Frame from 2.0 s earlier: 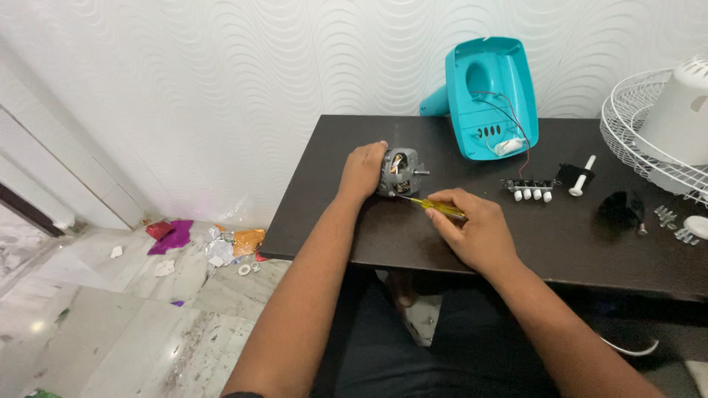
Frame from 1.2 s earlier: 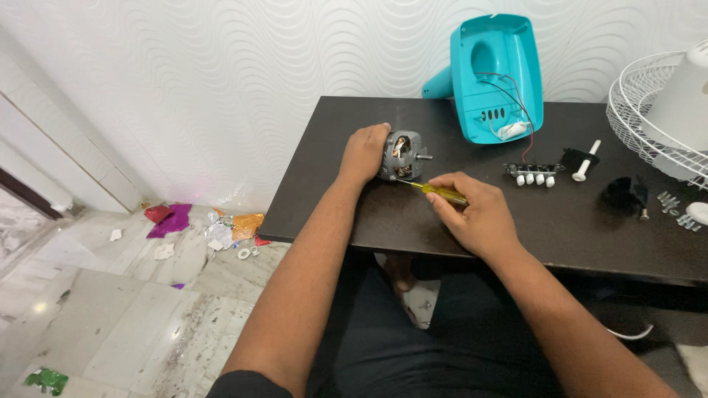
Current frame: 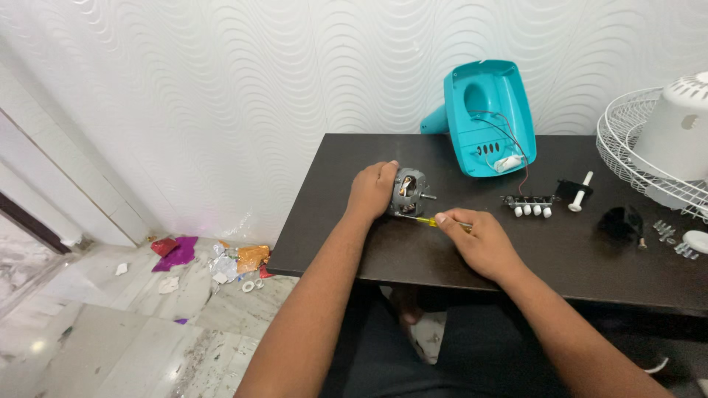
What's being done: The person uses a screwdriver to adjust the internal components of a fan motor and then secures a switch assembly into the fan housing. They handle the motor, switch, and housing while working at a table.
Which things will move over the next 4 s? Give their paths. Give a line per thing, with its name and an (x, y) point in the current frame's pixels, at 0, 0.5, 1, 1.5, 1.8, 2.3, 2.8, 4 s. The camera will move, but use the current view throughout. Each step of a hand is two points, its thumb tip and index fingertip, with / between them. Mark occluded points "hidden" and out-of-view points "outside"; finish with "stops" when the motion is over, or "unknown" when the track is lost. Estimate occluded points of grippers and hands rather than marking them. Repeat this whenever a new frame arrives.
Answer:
grey metal fan motor: (406, 191) (408, 190) (409, 193) (408, 194) (401, 194) (385, 194) (382, 198) (380, 205)
yellow-handled screwdriver: (430, 222) (430, 223) (427, 225) (427, 229) (446, 213) (451, 216) (434, 226) (440, 215)
left hand: (391, 163)/(393, 172) (402, 162)/(394, 169) (397, 165)/(394, 177) (394, 171)/(396, 179) (383, 170)/(388, 179) (366, 176)/(394, 167) (364, 178)/(391, 174) (385, 167)/(395, 181)
right hand: (440, 218)/(438, 224) (438, 222)/(428, 233) (431, 228)/(431, 224) (429, 232)/(429, 229) (460, 215)/(451, 213) (447, 219)/(450, 206) (437, 228)/(432, 218) (438, 227)/(438, 204)

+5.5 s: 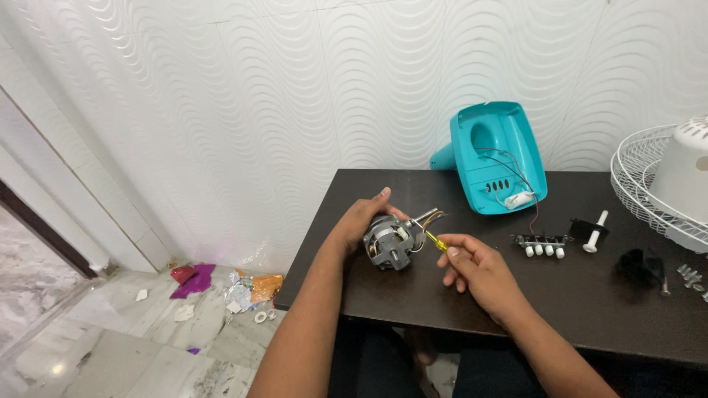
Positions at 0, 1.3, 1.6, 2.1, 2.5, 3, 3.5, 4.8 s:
grey metal fan motor: (389, 242) (387, 235) (384, 233) (395, 251) (401, 245) (399, 243) (401, 244) (408, 247)
yellow-handled screwdriver: (439, 244) (473, 232) (465, 232) (450, 240) (436, 255) (436, 261) (435, 261) (436, 247)
left hand: (387, 186)/(404, 218) (442, 253)/(434, 235) (431, 234)/(430, 228) (421, 217)/(407, 215) (405, 206)/(404, 211) (388, 204)/(388, 213) (392, 213)/(399, 218) (402, 225)/(398, 220)
right hand: (451, 250)/(438, 239) (470, 238)/(472, 224) (460, 240)/(474, 227) (448, 249)/(453, 237) (437, 268)/(439, 256) (438, 272)/(440, 258) (437, 273)/(436, 256) (440, 246)/(430, 255)

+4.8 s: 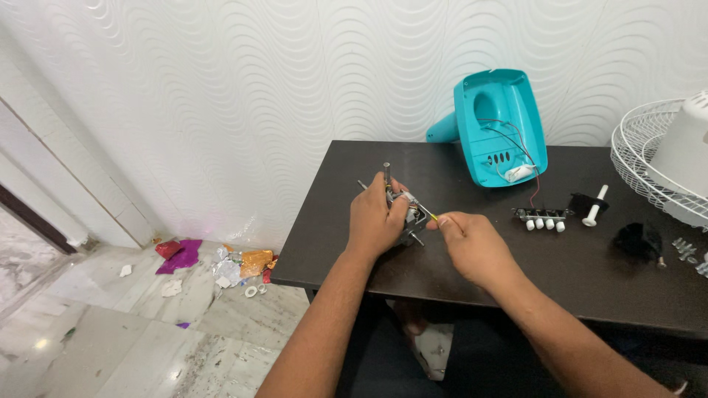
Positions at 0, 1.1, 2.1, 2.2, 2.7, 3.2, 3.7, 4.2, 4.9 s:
yellow-handled screwdriver: (435, 219) (444, 231) (440, 221) (448, 219) (448, 230) (465, 225) (475, 218) (469, 217) (469, 221)
left hand: (401, 196)/(396, 191) (403, 199)/(401, 195) (397, 193)/(403, 192) (396, 193)/(404, 191) (389, 191)/(400, 185) (366, 183)/(375, 182) (339, 175)/(349, 189) (348, 184)/(363, 194) (394, 217)/(389, 206)
right hand: (440, 218)/(429, 227) (446, 221)/(431, 231) (448, 226)/(440, 233) (456, 222)/(441, 229) (449, 238)/(452, 231) (459, 236)/(456, 221) (469, 228)/(468, 212) (466, 225)/(458, 209) (476, 221)/(468, 213)

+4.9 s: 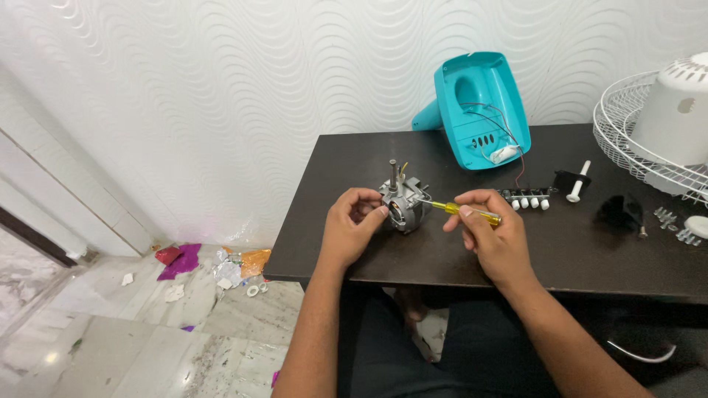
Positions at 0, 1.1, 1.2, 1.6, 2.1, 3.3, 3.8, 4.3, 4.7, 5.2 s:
yellow-handled screwdriver: (458, 209) (415, 237) (414, 238) (413, 238) (417, 238) (423, 222) (431, 214) (443, 214) (433, 220) (441, 217)
left hand: (384, 210)/(379, 199) (377, 213)/(377, 195) (379, 212)/(378, 194) (376, 210)/(379, 192) (379, 214)/(379, 196) (388, 213)/(382, 201) (377, 215)/(386, 194) (375, 218)/(387, 194) (374, 223)/(390, 192) (392, 226)/(390, 197)
right hand: (464, 208)/(457, 201) (408, 248)/(407, 223) (405, 247)/(405, 223) (403, 247)/(400, 219) (407, 245)/(406, 219) (420, 226)/(409, 210) (432, 216)/(423, 201) (455, 210)/(439, 206) (442, 223)/(427, 211) (455, 214)/(439, 210)

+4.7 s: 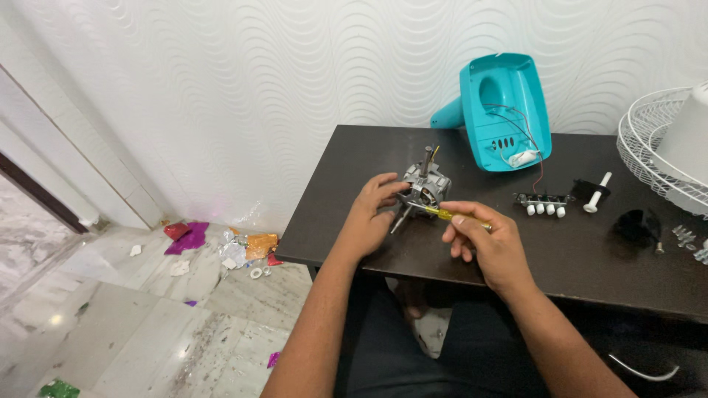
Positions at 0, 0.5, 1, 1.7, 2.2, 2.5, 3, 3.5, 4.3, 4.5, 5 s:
yellow-handled screwdriver: (449, 216) (458, 213) (491, 199) (504, 200) (470, 199) stops
white plastic motor cover: (686, 135) (686, 135) (686, 135) (686, 135) (686, 135) (686, 135) (686, 135) (686, 135) outside outside outside
left hand: (386, 215)/(406, 184) (405, 219)/(405, 189) (408, 207)/(397, 199) (405, 200)/(400, 185) (408, 205)/(401, 189) (422, 211)/(399, 162) (429, 234)/(429, 195) (428, 232)/(429, 194) (431, 221)/(430, 181) (433, 225)/(431, 188) (430, 227)/(427, 190)
right hand: (457, 220)/(442, 207) (471, 212)/(454, 207) (482, 207)/(473, 198) (466, 216)/(477, 202) (475, 213)/(479, 196) (507, 198)/(488, 194) (514, 221)/(497, 194) outside outside (698, 119)/outside (706, 114)/outside

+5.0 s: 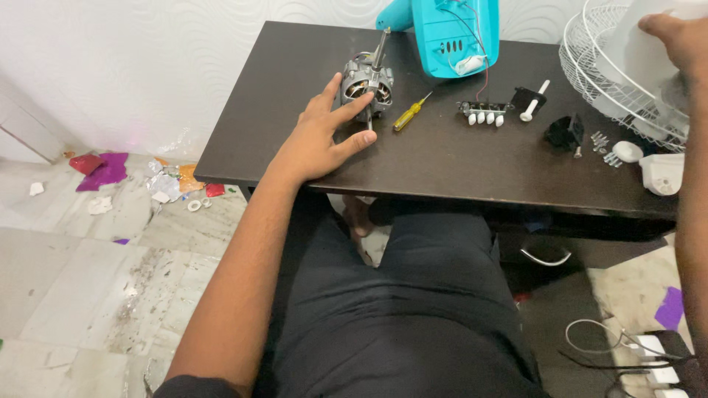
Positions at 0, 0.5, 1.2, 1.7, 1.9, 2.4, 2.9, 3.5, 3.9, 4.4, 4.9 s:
white plastic motor cover: (653, 46) outside (453, 31) (437, 47) (433, 51) (400, 47) (332, 13) (306, 54) (302, 52) (291, 49) (294, 54)
left hand: (373, 141)/(370, 101) (364, 142)/(361, 98) (370, 139)/(365, 100) (372, 130)/(366, 91) (369, 126)/(362, 93) (418, 121)/(331, 64) (321, 40)/(256, 18) (321, 80)/(256, 10) (315, 99)/(262, 27) (305, 96)/(247, 45) (306, 100)/(248, 46)
right hand: (639, 21)/(661, 13) outside (509, 29)/(466, 14) (507, 30)/(440, 18) (495, 42)/(434, 26) (462, 72)/(424, 42) (422, 102)/(380, 64) (397, 83)/(404, 76) (365, 115)/(381, 102) (366, 127)/(357, 106) (362, 130)/(385, 79)

